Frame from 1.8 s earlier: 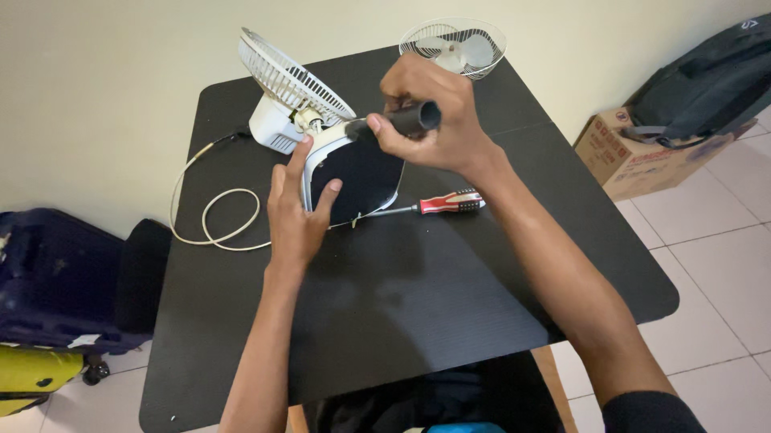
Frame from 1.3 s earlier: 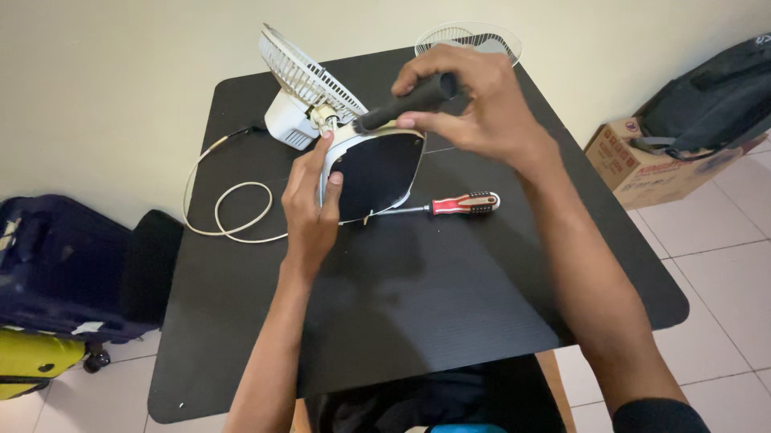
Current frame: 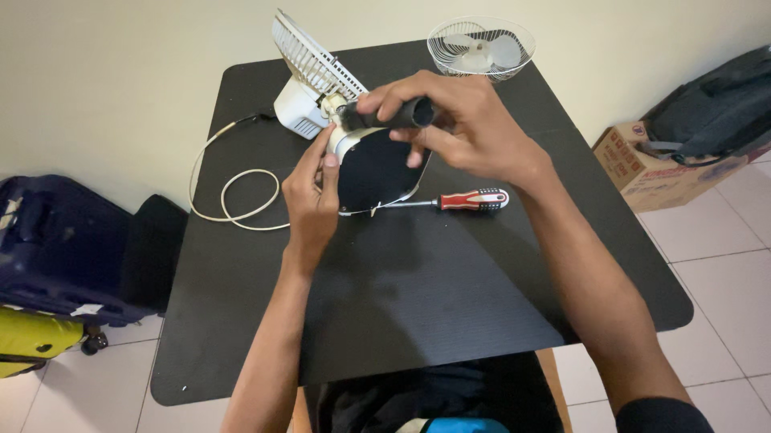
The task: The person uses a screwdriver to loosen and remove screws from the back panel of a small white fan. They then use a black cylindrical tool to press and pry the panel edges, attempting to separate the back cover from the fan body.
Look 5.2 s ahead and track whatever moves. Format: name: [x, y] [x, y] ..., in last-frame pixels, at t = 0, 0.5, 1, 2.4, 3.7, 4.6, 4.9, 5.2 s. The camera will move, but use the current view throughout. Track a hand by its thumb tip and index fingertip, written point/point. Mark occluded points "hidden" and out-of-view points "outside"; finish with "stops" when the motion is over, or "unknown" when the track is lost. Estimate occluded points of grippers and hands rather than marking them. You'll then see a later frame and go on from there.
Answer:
small white desk fan: [354, 123] [353, 124] [353, 124] [340, 132] [355, 125] stops
black cylindrical brush tool: [385, 114] [385, 125] [377, 152] [323, 229] [388, 219] [388, 223] [391, 216] [390, 222]
left hand: [333, 153]/[329, 126] [325, 150]/[330, 126] [322, 150]/[330, 124] [260, 147]/[231, 130] [330, 163]/[332, 159] stops
right hand: [403, 127]/[386, 110] [392, 142]/[377, 125] [389, 162]/[360, 147] [351, 235]/[308, 247] [404, 246]/[398, 245] [404, 245]/[398, 243] [409, 239]/[401, 241] [414, 243]/[396, 244]

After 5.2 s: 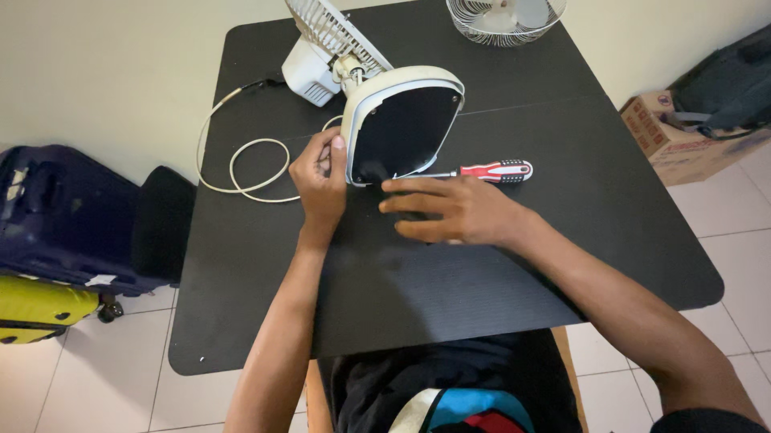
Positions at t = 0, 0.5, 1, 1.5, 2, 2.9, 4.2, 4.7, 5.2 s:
black cylindrical brush tool: [404, 202] [400, 209] [404, 207] [396, 209] [396, 215] [388, 212] [362, 227] [363, 219] [436, 183]
left hand: [340, 136]/[347, 130] [341, 136]/[348, 130] [340, 136]/[347, 131] [340, 137]/[347, 130] [340, 136]/[348, 130] [340, 135]/[347, 130] [320, 133]/[342, 126] [320, 132]/[344, 126] [378, 151]/[347, 108]
right hand: [428, 224]/[410, 225] [428, 230]/[406, 228] [433, 226]/[402, 227] [428, 229]/[402, 230] [420, 238]/[399, 236] [431, 238]/[400, 242] [395, 268]/[384, 261] [412, 267]/[384, 260] [483, 200]/[444, 206]

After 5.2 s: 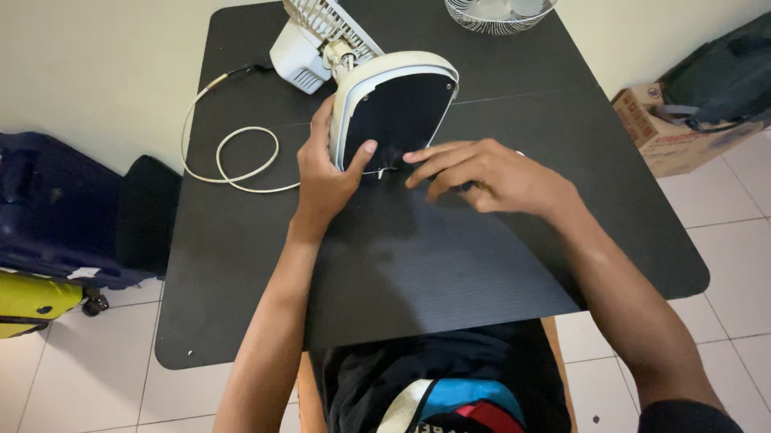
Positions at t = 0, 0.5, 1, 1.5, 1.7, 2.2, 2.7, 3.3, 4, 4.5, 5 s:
small white desk fan: [360, 81] [360, 88] [362, 82] [360, 85] [363, 87] [365, 82] [366, 81] [376, 81] stops
black cylindrical brush tool: [431, 173] [462, 173] [439, 176] [417, 194] [420, 194] [443, 172] [487, 105] [512, 100] [519, 108] [499, 121] [514, 122]
left hand: [372, 140]/[340, 95] [373, 144]/[341, 102] [371, 143]/[341, 100] [364, 140]/[336, 97] [367, 143]/[338, 98] [366, 142]/[340, 98] [385, 110]/[375, 74] [407, 90]/[419, 67] [404, 95]/[423, 73] stops
right hand: [479, 191]/[440, 197] [475, 189]/[450, 187] [442, 205]/[432, 191] [432, 212]/[415, 212] [438, 211]/[419, 211] [464, 202]/[444, 192] [481, 129]/[497, 117] [500, 116]/[520, 105] [501, 122]/[528, 105] [484, 128]/[502, 109] [491, 132]/[512, 110]

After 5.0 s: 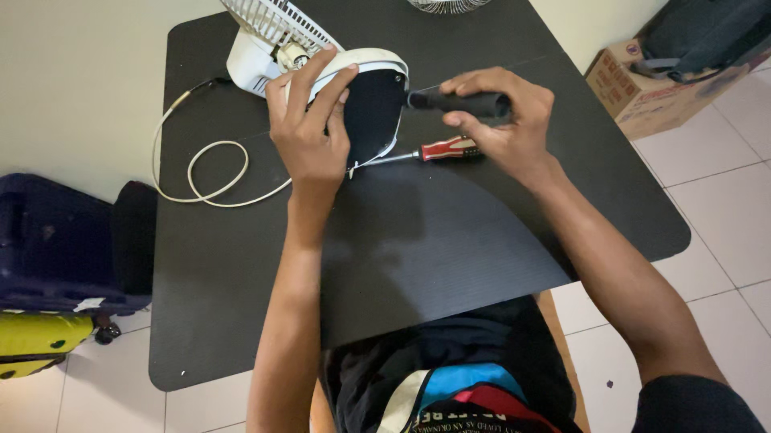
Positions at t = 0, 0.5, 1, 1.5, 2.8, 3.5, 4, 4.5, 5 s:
small white desk fan: [313, 78] [313, 77] [311, 81] [311, 82] [295, 83] [280, 79] [279, 82] [284, 90] [291, 86]
black cylindrical brush tool: [459, 103] [437, 122] [419, 143] [434, 122] [431, 100] [452, 71] [422, 100] [415, 115] [413, 120]
left hand: [341, 93]/[353, 68] [341, 93]/[353, 68] [340, 93]/[351, 68] [343, 95]/[352, 70] [320, 106]/[337, 74] [310, 102]/[325, 80] [319, 93]/[289, 61] [305, 110]/[270, 66] [308, 124]/[265, 87]
right hand: [439, 117]/[456, 92] [426, 141]/[431, 112] [418, 164]/[413, 134] [426, 134]/[428, 110] [427, 110]/[426, 92] [457, 92]/[449, 71] [438, 125]/[420, 102] [416, 141]/[413, 110] [419, 143]/[414, 115]

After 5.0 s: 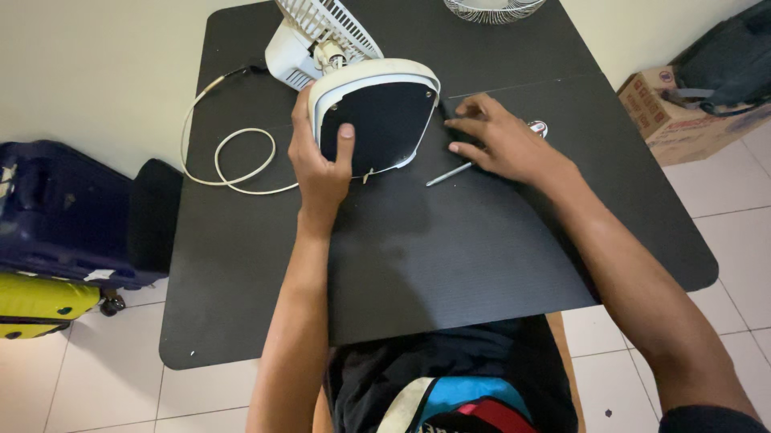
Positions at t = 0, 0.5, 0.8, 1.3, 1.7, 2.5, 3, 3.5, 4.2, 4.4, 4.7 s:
screwdriver with stars-and-stripes handle: [485, 158] [486, 152] [466, 163] [415, 200] [416, 200] [421, 192] [430, 191] [422, 197] [407, 202] [397, 208] [395, 214]
left hand: [349, 122]/[311, 83] [372, 132]/[328, 84] [363, 128]/[331, 80] [343, 114]/[336, 82] [308, 110]/[314, 102] [268, 311]/[293, 299] [292, 275]/[322, 278] [308, 100]/[326, 129] [332, 133]/[310, 105] [343, 150]/[316, 115] [349, 154]/[336, 125]
right hand: [451, 150]/[448, 122] [494, 168]/[492, 144] [474, 175]/[468, 160] [426, 206]/[428, 211] [423, 206]/[426, 210] [423, 204]/[426, 207] [419, 209]/[423, 213] [420, 206]/[422, 211] [420, 205]/[422, 211] stops

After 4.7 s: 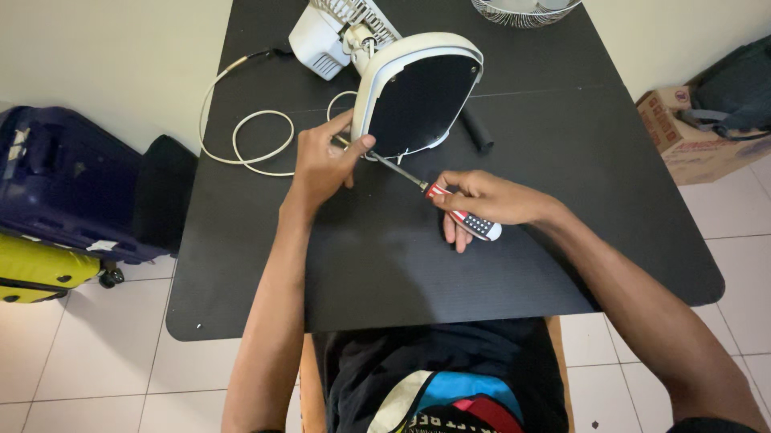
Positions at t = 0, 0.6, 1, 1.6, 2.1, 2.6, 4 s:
small white desk fan: [381, 65] [381, 58] [383, 49] stops
right hand: [435, 193]/[438, 209] [435, 185]/[427, 202] [438, 173]/[432, 191] [426, 184]/[440, 190] [432, 187]/[453, 181] [437, 165]/[429, 191] [429, 166]/[412, 182]

